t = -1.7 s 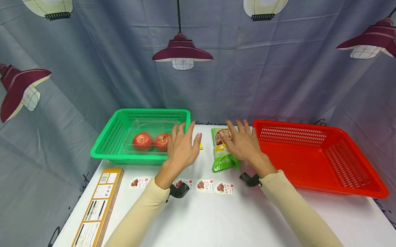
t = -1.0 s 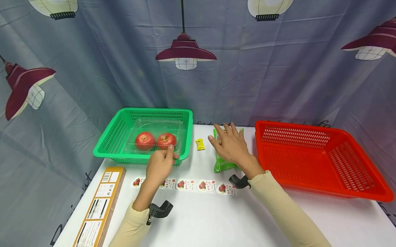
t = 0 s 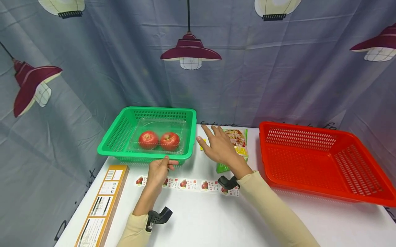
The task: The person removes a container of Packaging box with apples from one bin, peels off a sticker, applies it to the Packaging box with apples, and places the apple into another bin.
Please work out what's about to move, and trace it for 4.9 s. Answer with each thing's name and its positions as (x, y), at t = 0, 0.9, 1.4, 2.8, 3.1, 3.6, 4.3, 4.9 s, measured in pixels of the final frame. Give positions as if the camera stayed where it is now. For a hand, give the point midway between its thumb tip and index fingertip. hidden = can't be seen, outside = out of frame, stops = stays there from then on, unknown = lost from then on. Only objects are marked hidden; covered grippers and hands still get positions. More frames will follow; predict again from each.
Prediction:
clear plastic box with two apples: (158, 137) (158, 137) (158, 137) (149, 135) (151, 135) (153, 134) (159, 123) (179, 129)
right hand: (204, 132) (176, 135) (171, 136) (170, 132) (170, 131) (173, 129) (187, 121) (213, 128)

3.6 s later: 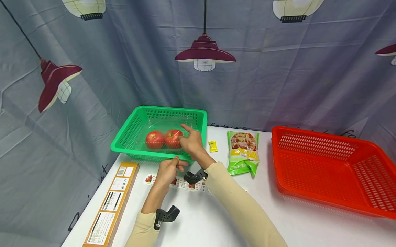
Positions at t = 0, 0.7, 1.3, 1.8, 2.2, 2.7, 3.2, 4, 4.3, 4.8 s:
clear plastic box with two apples: (164, 134) (171, 123) (190, 130) (217, 153) (229, 177) (228, 202) (230, 211) (225, 209) stops
left hand: (186, 161) (186, 161) (186, 162) (185, 164) (185, 162) (186, 162) (186, 162) (179, 164) (168, 169) (162, 174)
right hand: (184, 130) (199, 122) (225, 130) (255, 153) (269, 178) (271, 207) (269, 220) (263, 216) stops

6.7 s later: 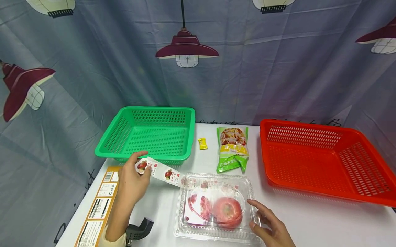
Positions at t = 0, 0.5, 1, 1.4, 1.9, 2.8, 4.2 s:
white strip of fruit stickers: (182, 180) (181, 177) (195, 181) (201, 186) (206, 185) (206, 185) (172, 177)
fruit label sticker: (146, 166) (165, 166) (193, 178) (202, 190) (209, 189) (210, 185) (214, 192)
left hand: (151, 160) (171, 163) (199, 183) (211, 195) (208, 192) (204, 192) (149, 172)
right hand: (252, 212) (251, 207) (228, 194) (216, 192) (222, 186) (224, 190) (230, 188)

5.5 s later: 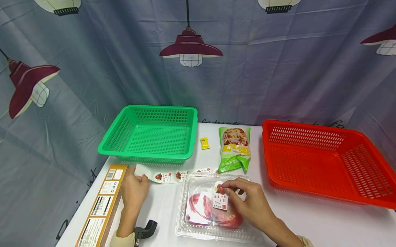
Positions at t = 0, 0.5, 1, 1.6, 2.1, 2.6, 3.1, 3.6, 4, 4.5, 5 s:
fruit label sticker: (220, 196) (218, 199) (217, 202) (217, 201) (215, 203) (217, 200) stops
left hand: (143, 173) (149, 169) (150, 169) (151, 169) (151, 170) (152, 171) (155, 172) (163, 172) (173, 170) (182, 169) (190, 182)
right hand: (227, 191) (224, 193) (223, 195) (221, 196) (219, 200) (222, 214) (222, 202) (228, 197) (239, 184) (249, 177) (257, 181)

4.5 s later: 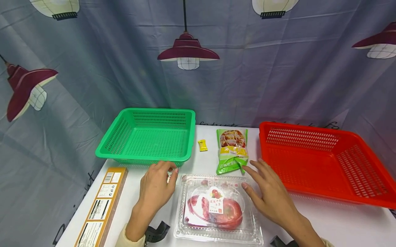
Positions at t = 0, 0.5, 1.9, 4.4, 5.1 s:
clear plastic box with two apples: (216, 209) (216, 209) (217, 209) (287, 167) (316, 157)
fruit label sticker: (215, 201) (215, 201) (215, 201) (279, 156) (307, 146)
left hand: (180, 171) (188, 184) (194, 203) (251, 154) (280, 143)
right hand: (247, 178) (254, 181) (278, 194) unknown

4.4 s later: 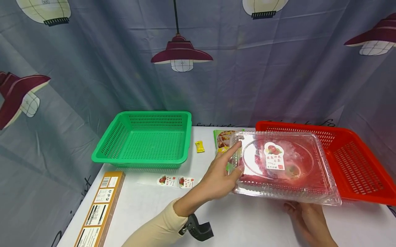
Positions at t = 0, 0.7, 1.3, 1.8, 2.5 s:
clear plastic box with two apples: (282, 167) (310, 155) (315, 157) (312, 160) (312, 163)
fruit label sticker: (274, 156) (302, 145) (311, 148) (311, 152) (311, 157)
left hand: (247, 155) (275, 143) (290, 144) (293, 148) (292, 154)

